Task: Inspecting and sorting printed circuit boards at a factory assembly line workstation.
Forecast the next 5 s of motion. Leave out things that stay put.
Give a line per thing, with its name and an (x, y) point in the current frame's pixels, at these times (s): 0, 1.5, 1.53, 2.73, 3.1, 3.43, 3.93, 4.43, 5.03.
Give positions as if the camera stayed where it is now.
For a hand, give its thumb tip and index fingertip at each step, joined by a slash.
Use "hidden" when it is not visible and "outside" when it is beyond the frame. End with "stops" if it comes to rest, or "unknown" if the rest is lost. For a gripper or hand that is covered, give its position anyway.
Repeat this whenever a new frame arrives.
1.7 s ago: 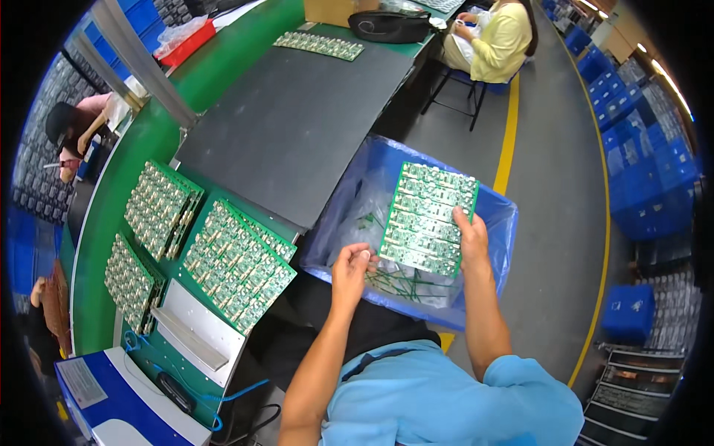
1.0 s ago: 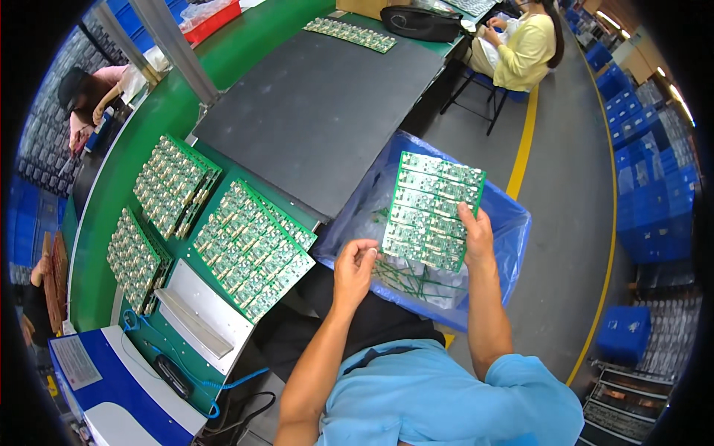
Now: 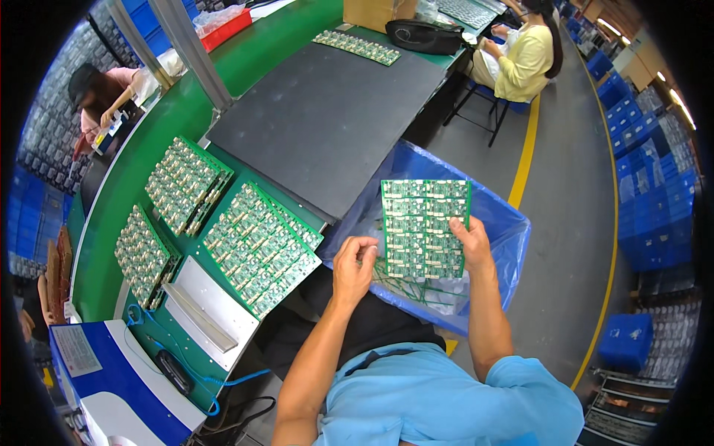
green circuit board panel: (425, 227) (424, 241) (424, 242) (420, 250) (412, 252) (421, 250) (421, 252) stops
left hand: (372, 247)/(372, 243) (377, 246)/(372, 248) (380, 247)/(374, 249) (379, 243)/(373, 239) (374, 241)/(370, 242) (384, 248)/(381, 241) (389, 251)/(387, 244) (392, 257)/(391, 254) (398, 258)/(395, 253)
right hand: (453, 220)/(440, 217) (441, 232)/(435, 229) (442, 232)/(435, 228) (439, 243)/(434, 240) (430, 250)/(427, 244) (438, 241)/(433, 238) (436, 241)/(431, 239) (435, 250)/(429, 250) (439, 244)/(432, 243)

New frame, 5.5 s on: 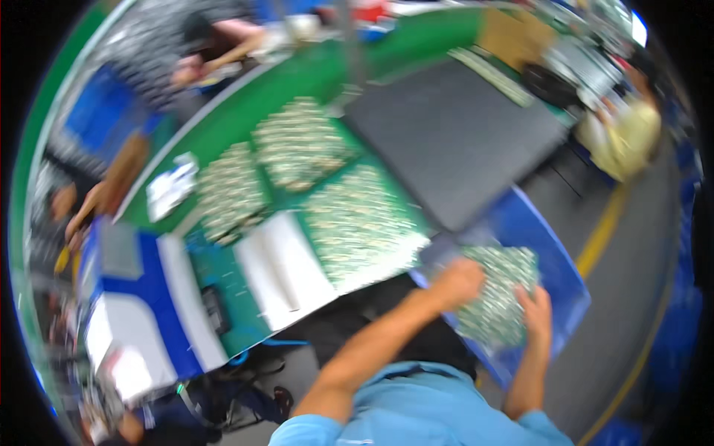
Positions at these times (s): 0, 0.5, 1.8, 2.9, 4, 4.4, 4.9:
green circuit board panel: (496, 294) (504, 289) (502, 281) (498, 286) (483, 280) (495, 273) (498, 272)
left hand: (476, 288)/(474, 282) (484, 277)/(479, 274) (469, 274)/(472, 268) (470, 278)/(472, 272) (483, 279)/(479, 273) (488, 276)/(486, 271) (477, 266)/(475, 267)
right hand: (516, 288)/(513, 283) (528, 277)/(522, 273) (521, 275)/(515, 270) (517, 281)/(510, 278) (498, 284)/(498, 277) (501, 284)/(501, 277) (508, 278)/(508, 272)

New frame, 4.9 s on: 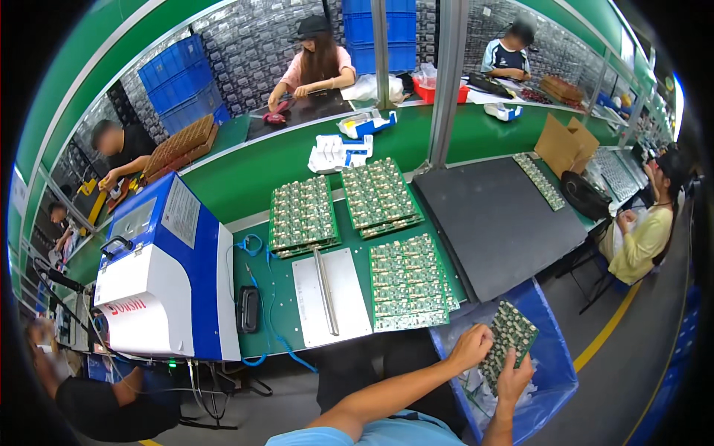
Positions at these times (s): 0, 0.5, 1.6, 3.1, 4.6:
green circuit board panel: (505, 346) (522, 355) (491, 368) hidden hidden
white and blue plastic housing: (340, 153) (340, 153) (340, 153) (304, 110) (259, 145)
left hand: (489, 338)/(486, 339) (490, 339)/(489, 341) (474, 365)/(476, 362) (450, 400)/(456, 393) (452, 362)/(452, 360)
right hand: (513, 351)/(514, 347) (544, 354)/(540, 348) (399, 147)/(406, 141) (295, 153)/(294, 128) (270, 154)/(277, 136)

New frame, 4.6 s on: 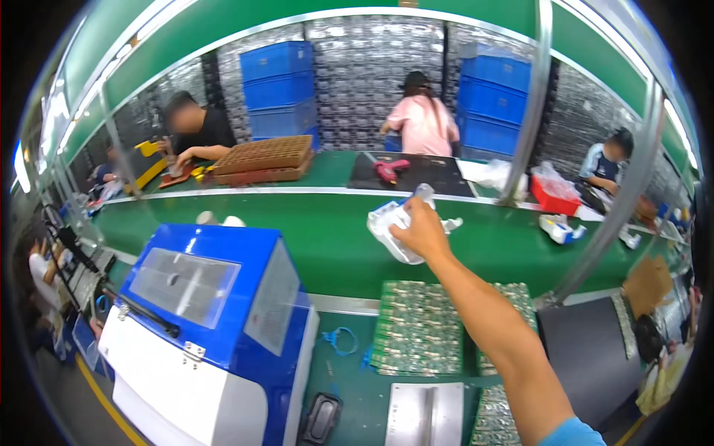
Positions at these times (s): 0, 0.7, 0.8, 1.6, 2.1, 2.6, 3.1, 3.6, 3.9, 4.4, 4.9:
white and blue plastic housing: (408, 226) (417, 243) (422, 245) (438, 250) (437, 250) (413, 245) (437, 244) (367, 216) (374, 226) stops
left hand: outside outside/(455, 444) (455, 445)/(453, 442) (432, 414)/(431, 410) (431, 412)/(431, 408) (429, 413)/(428, 409) (427, 414)/(426, 410) (443, 425)/(444, 421) (446, 427)/(448, 424) stops
right hand: (396, 228)/(411, 208) (401, 245)/(415, 226) (404, 246)/(419, 227) (472, 240)/(472, 245) (467, 239)/(468, 242) (447, 235)/(447, 241) (469, 231)/(469, 233) (398, 209)/(398, 213) (396, 208)/(401, 215) (390, 204)/(395, 215) (392, 194)/(398, 204)

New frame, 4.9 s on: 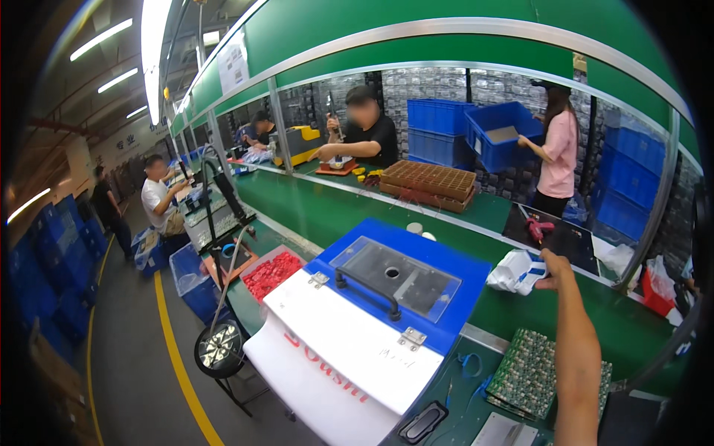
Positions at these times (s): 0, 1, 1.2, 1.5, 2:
white and blue plastic housing: (518, 272) (618, 296) (613, 278) (515, 175) (279, 208)
right hand: (542, 253)/(542, 263) (670, 293)/(651, 303) (675, 269)/(649, 282) (619, 139)/(593, 180) (282, 166)/(320, 156)

